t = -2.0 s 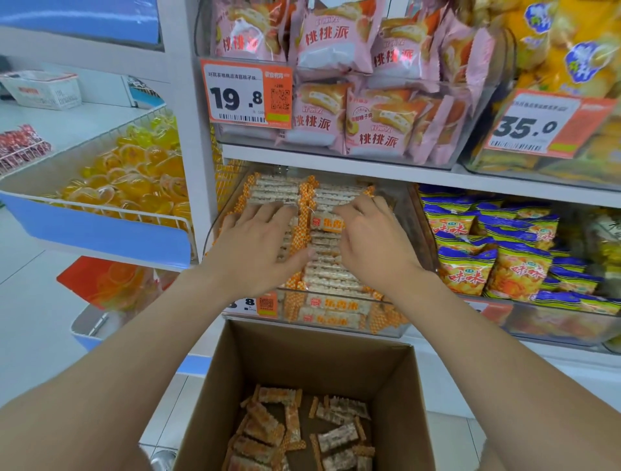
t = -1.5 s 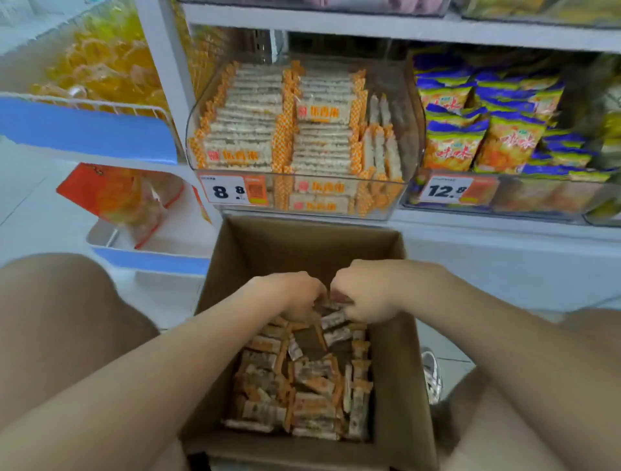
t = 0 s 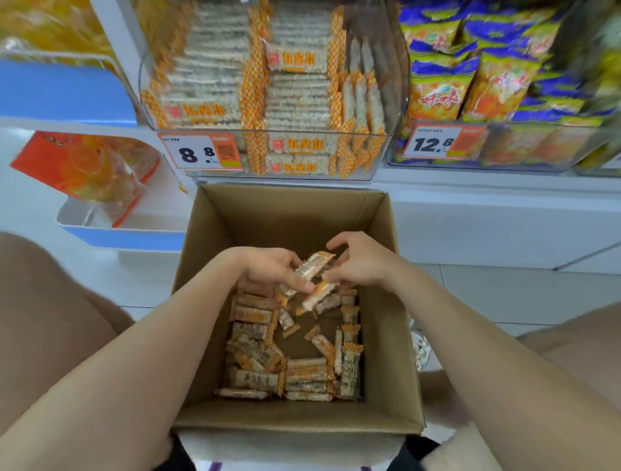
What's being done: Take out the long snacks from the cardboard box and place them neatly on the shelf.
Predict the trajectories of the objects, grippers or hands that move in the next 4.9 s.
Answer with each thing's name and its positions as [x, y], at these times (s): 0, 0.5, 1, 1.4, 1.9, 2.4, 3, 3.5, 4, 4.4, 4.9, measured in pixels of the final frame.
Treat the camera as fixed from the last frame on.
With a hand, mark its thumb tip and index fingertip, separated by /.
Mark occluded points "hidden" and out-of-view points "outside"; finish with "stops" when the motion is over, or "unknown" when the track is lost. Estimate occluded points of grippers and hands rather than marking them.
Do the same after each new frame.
orange-and-white rice snack bar: [309, 269] [278, 218] [295, 109] [303, 43] hidden hidden hidden hidden hidden hidden hidden
orange-and-white rice snack bar: [318, 294] [321, 211] [300, 135] [303, 69] [291, 69] [294, 76] stops
small bunch of orange-and-white rice snack bars: hidden hidden hidden hidden hidden hidden hidden hidden [283, 279] [298, 276] [294, 234]
left hand: [311, 290]/[307, 275] [295, 192]/[297, 202] [291, 132]/[296, 92] [254, 66]/[240, 33] [266, 110]/[245, 55] [268, 107]/[242, 49] [276, 261]/[272, 253] [260, 293]/[258, 264] [266, 292]/[273, 273] [288, 286]/[297, 268] [283, 250]/[278, 203]
right hand: [326, 282]/[329, 245] [337, 207]/[329, 174] [324, 129]/[329, 89] [330, 76]/[333, 39] [314, 64]/[301, 38] [331, 72]/[311, 28] [292, 256]/[295, 270] [309, 282]/[310, 278] [310, 281]/[305, 282] [306, 260]/[307, 259] [298, 242]/[298, 229]

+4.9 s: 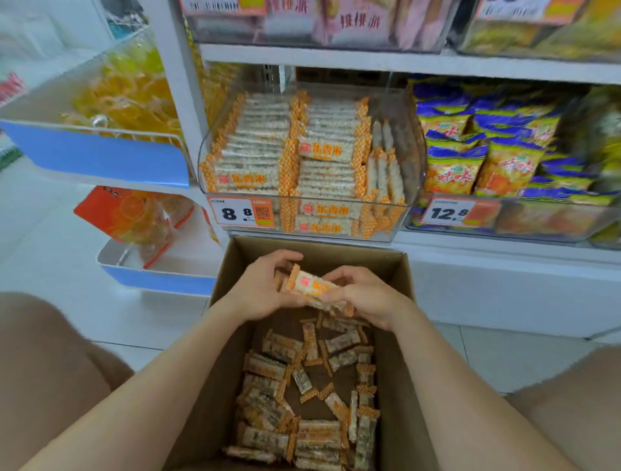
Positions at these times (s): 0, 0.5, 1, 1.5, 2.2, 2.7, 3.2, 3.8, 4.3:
small bunch of orange-and-white rice snack bars: [316, 288] [298, 237] [342, 166] [323, 167] [324, 166] [325, 164] [340, 169] [338, 166] [331, 168]
left hand: [304, 304]/[302, 258] [294, 255]/[293, 190] [281, 172]/[279, 132] [280, 177]/[281, 139] [280, 178]/[279, 138] [284, 192]/[288, 161] [329, 162]/[320, 145] [333, 165]/[330, 140] [324, 159]/[317, 127]
right hand: [320, 297]/[319, 284] [299, 241]/[305, 225] [341, 174]/[340, 139] [330, 167]/[326, 134] [347, 164]/[340, 131] [367, 159]/[371, 136] [357, 164]/[378, 128] [349, 153]/[365, 113] [370, 154]/[355, 136]

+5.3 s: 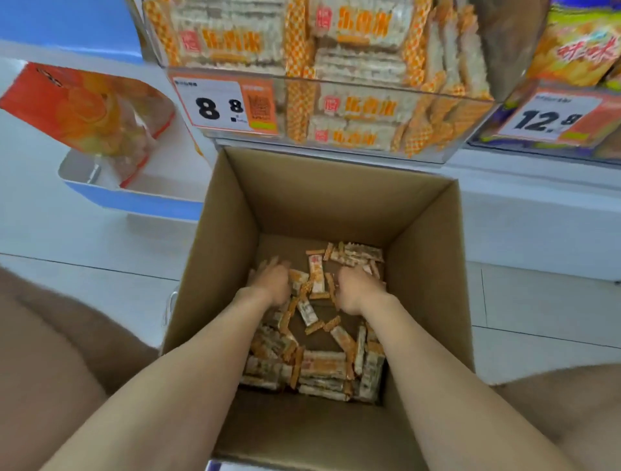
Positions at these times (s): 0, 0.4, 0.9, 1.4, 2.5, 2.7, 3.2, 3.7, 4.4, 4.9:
small bunch of orange-and-white rice snack bars: hidden hidden [301, 276] [321, 240] [375, 32] [371, 7] [349, 53] [351, 49] [374, 45] [374, 45]
left hand: [283, 282]/[287, 262] [279, 284]/[280, 274] [286, 283]/[290, 268] [302, 252]/[300, 234] [384, 12]/outside outside [273, 53]/outside [256, 50]/outside [282, 310]/[288, 306] [265, 312]/[275, 301]
right hand: [343, 292]/[341, 288] [309, 308]/[308, 281] [324, 277]/[320, 274] [333, 265]/[339, 239] [387, 66]/outside [396, 26]/outside [381, 54]/outside [395, 7]/outside [345, 304]/[344, 301] [322, 371]/[323, 340]

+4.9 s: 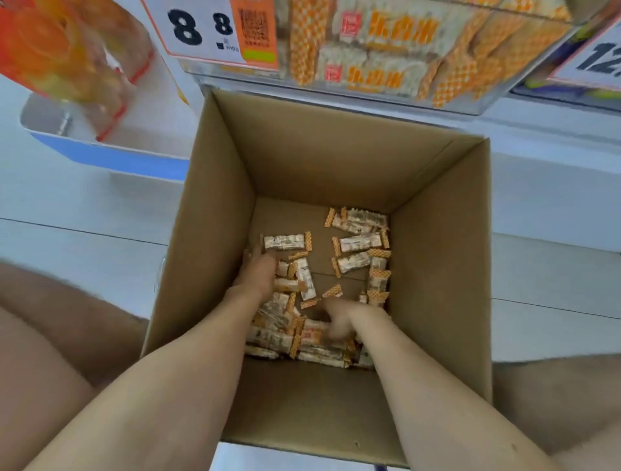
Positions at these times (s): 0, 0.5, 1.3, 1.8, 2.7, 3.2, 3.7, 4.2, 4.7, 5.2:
orange-and-white rice snack bar: [283, 285] [298, 280] [335, 230] [407, 94] outside outside outside outside stops
orange-and-white rice snack bar: [316, 331] [322, 318] [349, 254] hidden outside outside outside outside stops
left hand: [263, 280]/[273, 268] [278, 276]/[295, 267] [322, 224]/[336, 208] outside outside outside outside [343, 257]/[341, 248] [284, 290]/[297, 261] [290, 304]/[292, 287]
right hand: [322, 340]/[323, 308] [330, 312]/[325, 309] [355, 224]/[347, 221] unknown

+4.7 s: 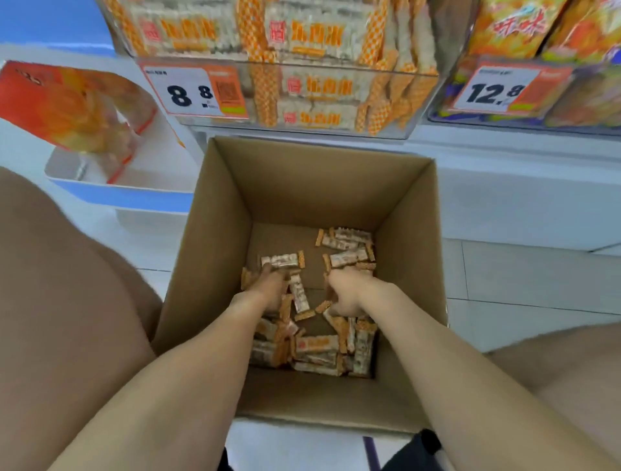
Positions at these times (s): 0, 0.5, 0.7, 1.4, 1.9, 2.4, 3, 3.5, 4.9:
orange-and-white rice snack bar: hidden [291, 309] [292, 300] [305, 245] [427, 35] outside outside outside outside
orange-and-white rice snack bar: [316, 344] [311, 348] [313, 334] [315, 260] [430, 18] outside outside outside [421, 15]
left hand: [274, 303]/[286, 276] [281, 315]/[282, 301] [286, 308]/[288, 292] [311, 246]/[320, 232] [347, 14]/outside outside outside outside [358, 1]/outside
right hand: [333, 309]/[334, 298] [334, 349]/[325, 330] [326, 346]/[327, 331] [316, 256]/[308, 240] [423, 59]/[465, 13] outside outside outside [414, 5]/outside

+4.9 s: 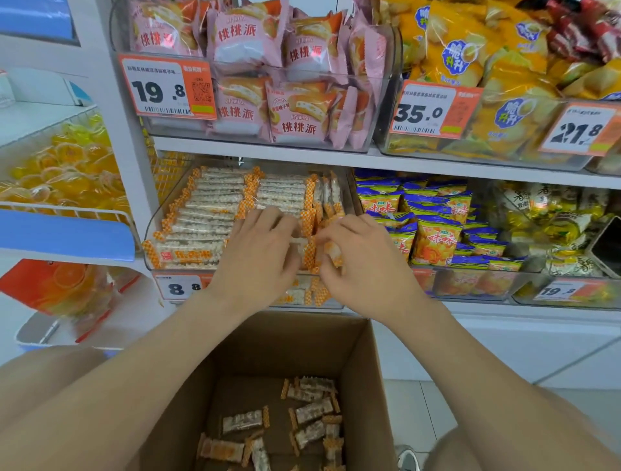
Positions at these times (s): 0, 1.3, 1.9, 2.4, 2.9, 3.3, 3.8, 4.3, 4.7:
orange-and-white rice snack bar: [332, 253] hidden hidden [332, 245] [332, 245] [332, 245] [336, 244] [329, 222] [319, 226]
orange-and-white rice snack bar: [259, 456] [261, 468] [268, 449] [276, 423] [270, 367] [281, 320] [386, 220] [370, 215] [343, 222]
orange-and-white rice snack bar: hidden outside [286, 423] [294, 421] [308, 347] [285, 339] [383, 225] [366, 215] [336, 224]
left hand: [295, 248]/[296, 236] [243, 459]/[265, 432] [255, 454]/[264, 441] [274, 408]/[276, 379] [272, 341]/[272, 329] [287, 309]/[282, 269] [337, 255]/[333, 246] [342, 243]/[337, 239] [325, 254]/[317, 251]
right hand: [324, 255]/[316, 240] outside/[301, 467] [279, 427]/[289, 417] [289, 412]/[291, 396] [323, 323]/[334, 313] [295, 321]/[293, 299] [385, 244]/[394, 215] [362, 229]/[379, 207] [340, 237]/[350, 218]

